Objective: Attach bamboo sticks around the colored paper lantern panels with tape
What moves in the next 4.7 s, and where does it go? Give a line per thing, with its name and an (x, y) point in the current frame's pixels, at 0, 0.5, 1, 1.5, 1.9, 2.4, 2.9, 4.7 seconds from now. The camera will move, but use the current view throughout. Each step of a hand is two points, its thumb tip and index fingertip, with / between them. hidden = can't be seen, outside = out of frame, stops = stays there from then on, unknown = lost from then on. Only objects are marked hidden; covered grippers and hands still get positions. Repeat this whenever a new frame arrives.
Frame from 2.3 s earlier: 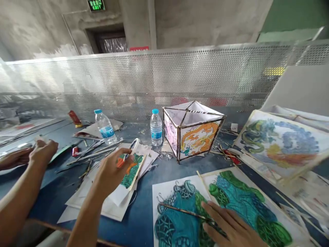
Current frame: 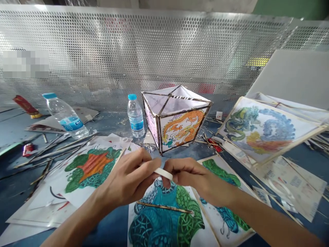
white tape roll: (161, 174) (159, 173) (158, 173) (157, 175) (157, 181) (149, 168) (158, 163) (138, 159)
left hand: (154, 171)/(160, 164) (150, 171)/(156, 166) (148, 171)/(155, 166) (146, 173)/(154, 166) (144, 175)/(153, 170) (144, 158)/(151, 149) (162, 173)/(162, 171) (147, 187)/(150, 188)
right hand: (171, 180)/(169, 189) (164, 174)/(166, 186) (163, 175)/(163, 187) (161, 173)/(162, 189) (167, 180)/(159, 193) (163, 175)/(160, 173) (167, 155)/(169, 160) outside

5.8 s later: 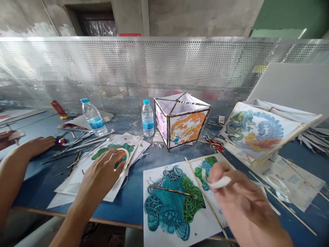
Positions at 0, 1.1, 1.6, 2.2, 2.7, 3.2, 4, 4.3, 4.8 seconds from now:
dark mottled bamboo stick: (174, 191) (174, 191) (174, 191) (174, 191) hidden hidden hidden (174, 189) (189, 197)
strip of white tape: (213, 183) (210, 228) (180, 210) (175, 188) (175, 189) (175, 189) (175, 189) (173, 189) (188, 199)
right hand: (243, 195)/(221, 190) (226, 220)/(238, 229) (212, 207)/(211, 210) (195, 191)/(195, 198) (194, 191)/(195, 199) (194, 191)/(195, 199) (196, 192)/(195, 199) (194, 192)/(195, 198) (217, 213)/(230, 213)

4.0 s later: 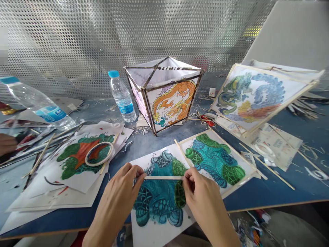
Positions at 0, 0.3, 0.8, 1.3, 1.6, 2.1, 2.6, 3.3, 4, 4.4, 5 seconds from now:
dark mottled bamboo stick: hidden (161, 180) (175, 200) hidden hidden hidden hidden hidden hidden hidden hidden
strip of white tape: (163, 178) (161, 178) (175, 197) (174, 182) hidden (172, 106) (141, 130) (139, 126) (119, 128) (143, 132) (128, 88)
left hand: (143, 172)/(143, 176) (140, 177)/(143, 179) (129, 202)/(135, 191) (172, 188)/(194, 164) (175, 135)/(177, 145) (166, 126)/(162, 136) (165, 110)/(159, 125) (157, 105)/(153, 115) (150, 102)/(158, 117) (158, 115)/(154, 119) (136, 89)/(127, 90)
right hand: (186, 177)/(186, 183) (185, 177)/(185, 183) (211, 205)/(227, 207) unknown

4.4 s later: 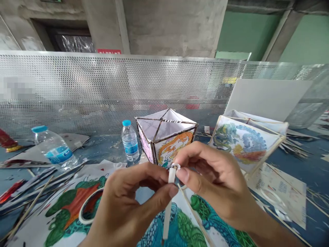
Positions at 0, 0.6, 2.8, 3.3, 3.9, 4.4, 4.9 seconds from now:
dark mottled bamboo stick: (168, 204) (161, 169) (161, 175) (158, 175) (156, 179) (158, 189) (158, 202)
strip of white tape: (168, 204) (156, 163) hidden (151, 167) (149, 169) (158, 189) (158, 202)
left hand: (175, 182)/(173, 187) (162, 167)/(155, 166) (149, 165)/(149, 166) (153, 164)/(149, 172) (153, 171)/(148, 173) (158, 174)/(149, 166) (151, 164)/(149, 171)
right hand: (174, 179)/(176, 171) (169, 174)/(167, 176) (167, 180)/(161, 176) (165, 184)/(159, 178) (163, 182)/(157, 185) (163, 186)/(160, 189) (157, 192)/(157, 195)

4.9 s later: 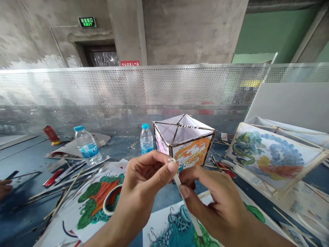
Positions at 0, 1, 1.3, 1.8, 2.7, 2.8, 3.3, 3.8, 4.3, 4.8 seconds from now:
dark mottled bamboo stick: (185, 198) (136, 163) (163, 197) (187, 209) (188, 203) (188, 203) (198, 179) (196, 175) (196, 184) (193, 177)
strip of white tape: (185, 198) (136, 162) (163, 197) (185, 209) (188, 203) (188, 203) (199, 178) hidden hidden hidden
left hand: (179, 162)/(175, 168) (161, 172)/(156, 172) (147, 151)/(174, 161) (203, 187)/(213, 206) (205, 189)/(202, 192) (204, 187)/(199, 190) (200, 181)/(200, 189) (189, 181)/(198, 183) (188, 178)/(196, 187) (188, 181)/(195, 188)
right hand: (181, 189)/(182, 192) (189, 193)/(184, 182) (197, 166)/(196, 165) (207, 178)/(200, 184) (203, 181)/(201, 175) (201, 182)/(201, 179) (209, 179)/(203, 170) (199, 180)/(199, 176) (198, 182)/(197, 181) (196, 183)/(195, 182)

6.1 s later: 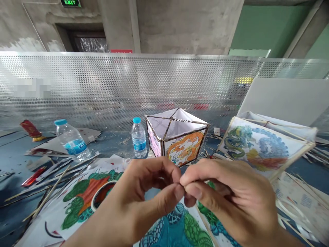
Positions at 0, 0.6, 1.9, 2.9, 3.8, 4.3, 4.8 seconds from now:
dark mottled bamboo stick: (181, 180) (181, 180) (177, 184) (181, 183) (184, 178) (186, 176) (186, 169)
left hand: (187, 186)/(186, 194) (188, 183)/(187, 191) (184, 190)/(179, 191) (182, 188)/(182, 187) (194, 196)/(176, 200) (197, 188)/(183, 186) (188, 187)/(182, 185)
right hand: (183, 187)/(182, 190) (184, 187)/(183, 185) (179, 188)/(181, 186) (184, 187)/(185, 186) (191, 198)/(188, 197) (191, 179)/(191, 178) (186, 174)/(184, 174)

